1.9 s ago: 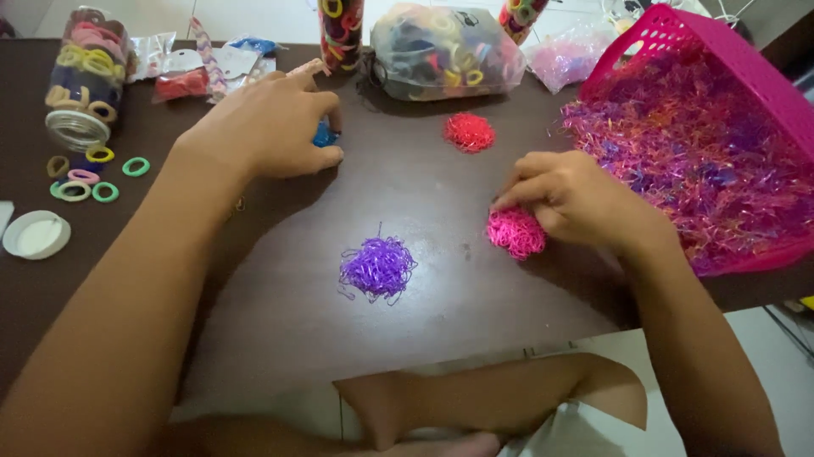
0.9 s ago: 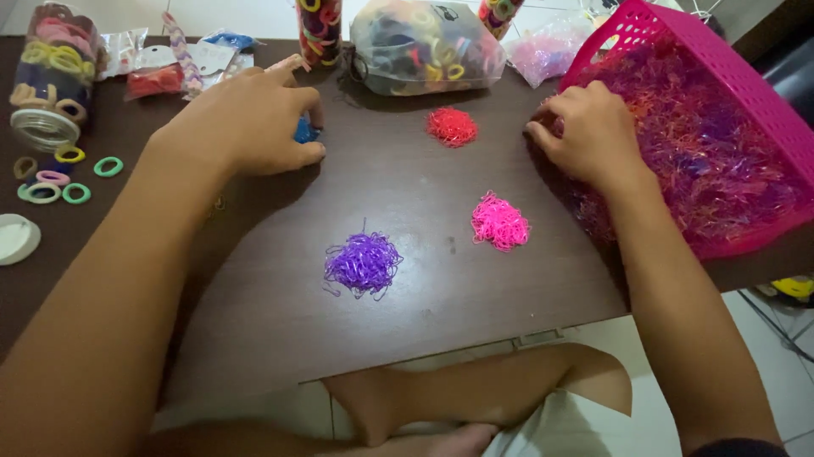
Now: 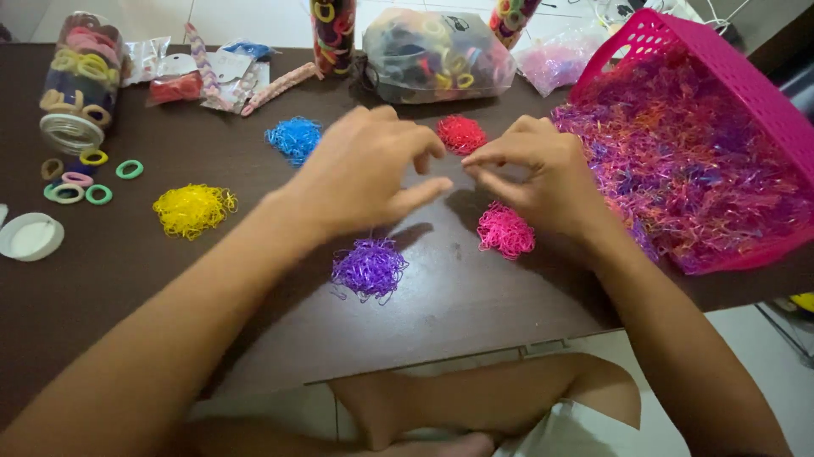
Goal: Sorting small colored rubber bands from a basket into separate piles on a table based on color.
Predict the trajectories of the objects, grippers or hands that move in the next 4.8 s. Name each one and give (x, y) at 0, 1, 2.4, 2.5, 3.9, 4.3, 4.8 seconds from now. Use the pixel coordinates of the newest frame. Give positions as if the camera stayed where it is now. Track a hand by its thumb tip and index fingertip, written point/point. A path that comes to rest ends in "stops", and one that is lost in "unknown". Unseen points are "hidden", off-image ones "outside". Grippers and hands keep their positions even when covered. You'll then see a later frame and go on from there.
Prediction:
small purple rubber band: (462, 164) (378, 211) hidden hidden hidden hidden hidden
left hand: (452, 191)/(442, 162) (380, 207)/(373, 215) (422, 261)/(405, 252) (421, 262)/(404, 254) (452, 194)/(447, 178) (316, 163)/(285, 168) (212, 147)/(148, 145)
right hand: (469, 172)/(466, 163) (503, 139)/(509, 144) (568, 116)/(556, 111) (571, 119)/(561, 108) (468, 175)/(466, 155) (486, 159)/(486, 145) (572, 99)/(573, 93)

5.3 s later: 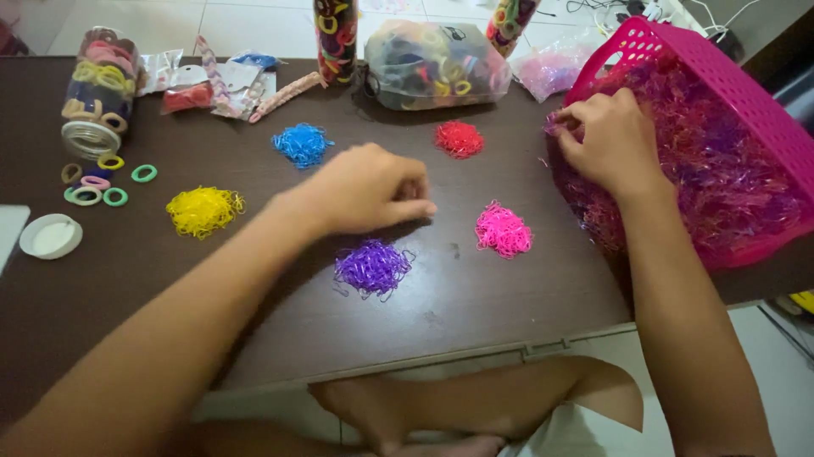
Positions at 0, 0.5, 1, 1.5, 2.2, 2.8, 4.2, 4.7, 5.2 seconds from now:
small blue rubber band: hidden hidden hidden hidden hidden (506, 125) (295, 121) hidden hidden
left hand: (436, 215)/(419, 205) (436, 219)/(420, 207) (435, 218)/(421, 207) (432, 219)/(418, 206) (434, 218)/(420, 206) (432, 210)/(425, 198) (290, 111)/(279, 122) (348, 162)/(336, 145) (324, 150)/(325, 142)
right hand: (556, 128)/(562, 117) (585, 122)/(573, 123) (584, 123)/(583, 123) (566, 118)/(573, 115) (572, 122)/(577, 117) (512, 134)/(509, 131) (491, 146)/(491, 139) (560, 113)/(558, 104) (573, 122)/(573, 113)

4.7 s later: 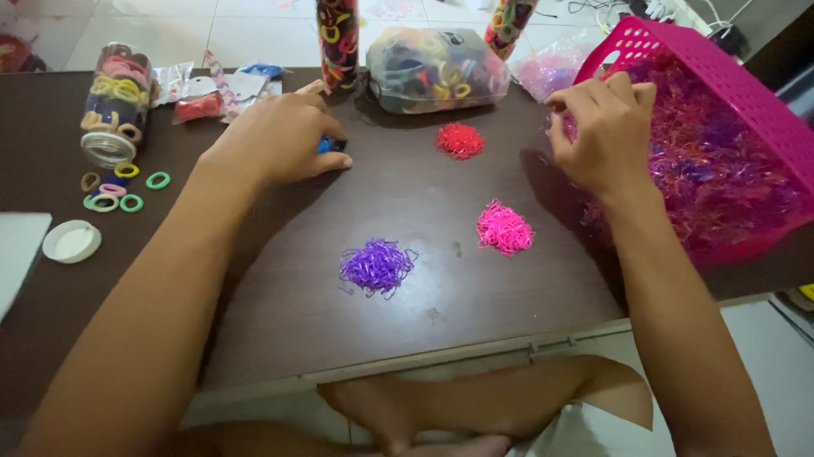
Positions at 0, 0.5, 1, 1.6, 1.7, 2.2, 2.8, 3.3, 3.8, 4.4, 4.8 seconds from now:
left hand: (350, 164)/(338, 147) (327, 152)/(328, 145) (329, 156)/(314, 146) (345, 154)/(316, 141) (345, 155)/(317, 139) stops
right hand: (556, 111)/(553, 102) (569, 120)/(570, 111) (542, 163)/(554, 153) (545, 157)/(553, 138) (544, 155)/(553, 149) (548, 142)/(552, 130) (594, 131)/(588, 126) (564, 176)/(572, 171) (564, 148)/(569, 141) (572, 160)/(576, 175) (570, 157)/(576, 175)

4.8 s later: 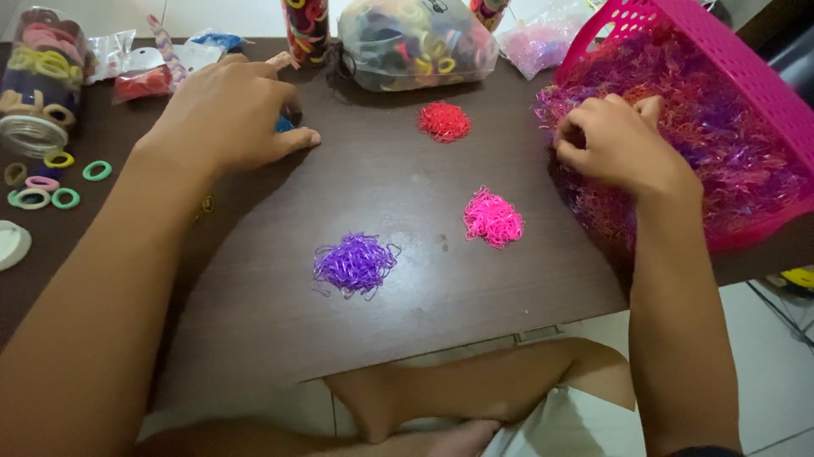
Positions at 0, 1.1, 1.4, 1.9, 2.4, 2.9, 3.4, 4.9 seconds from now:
small pink rubber band: hidden hidden hidden hidden hidden hidden (493, 139) (474, 194)
right hand: (562, 141)/(568, 160) (517, 132)/(520, 133) (460, 106)/(462, 106) (591, 71)/(576, 68) (534, 111)/(545, 99) (534, 121)/(532, 119) (528, 144)/(529, 138) (491, 189)/(478, 195)

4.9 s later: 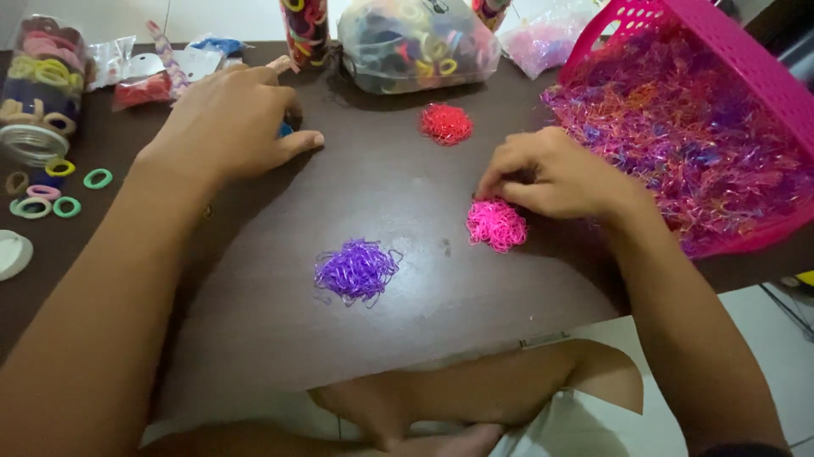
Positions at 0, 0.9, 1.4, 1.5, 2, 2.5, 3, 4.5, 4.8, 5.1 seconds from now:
small purple rubber band: hidden hidden hidden (510, 113) (447, 177) (367, 245) hidden hidden hidden hidden
left hand: (320, 141)/(287, 123) (321, 141)/(286, 119) (319, 135)/(285, 102) (348, 127)/(331, 87) (443, 186)/(437, 185) (363, 243)/(363, 247) (381, 251)/(356, 240) (384, 250)/(356, 235) (386, 250)/(356, 237) (385, 243)/(364, 231)
right hand: (493, 191)/(480, 198) (544, 115)/(561, 101) (545, 96)/(538, 99) (513, 117)/(514, 114) (450, 181)/(455, 173) (570, 94)/(571, 90) (563, 89)/(564, 87) (541, 106)/(540, 99) (527, 109)/(544, 107) (533, 99)/(535, 108)

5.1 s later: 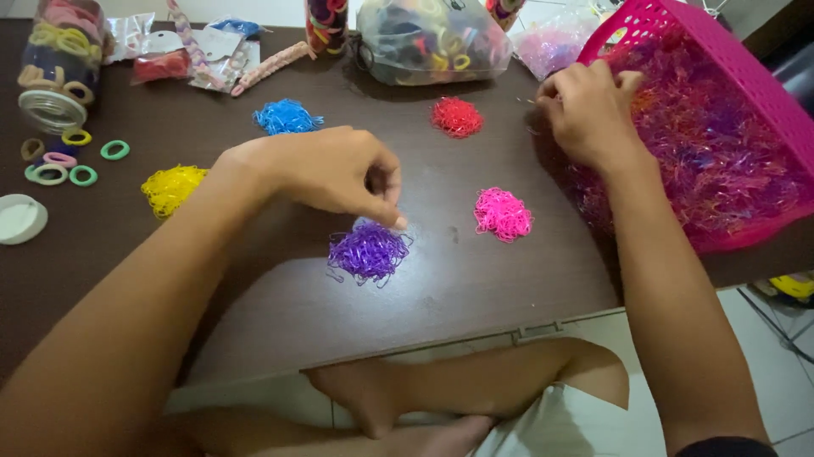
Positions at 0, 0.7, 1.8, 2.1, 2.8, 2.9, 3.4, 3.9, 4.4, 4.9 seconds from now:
left hand: (401, 227)/(379, 215) (334, 148)/(302, 153) (392, 206)/(379, 200) (410, 198)/(394, 190) stops
right hand: (543, 99)/(543, 109) (472, 132)/(475, 109) (576, 102)/(565, 98) (592, 94)/(578, 95) (588, 98)/(558, 98) (596, 96)/(563, 91) (563, 95)/(565, 88) (554, 96)/(563, 96) (556, 90)/(547, 87) (571, 110)/(559, 104)

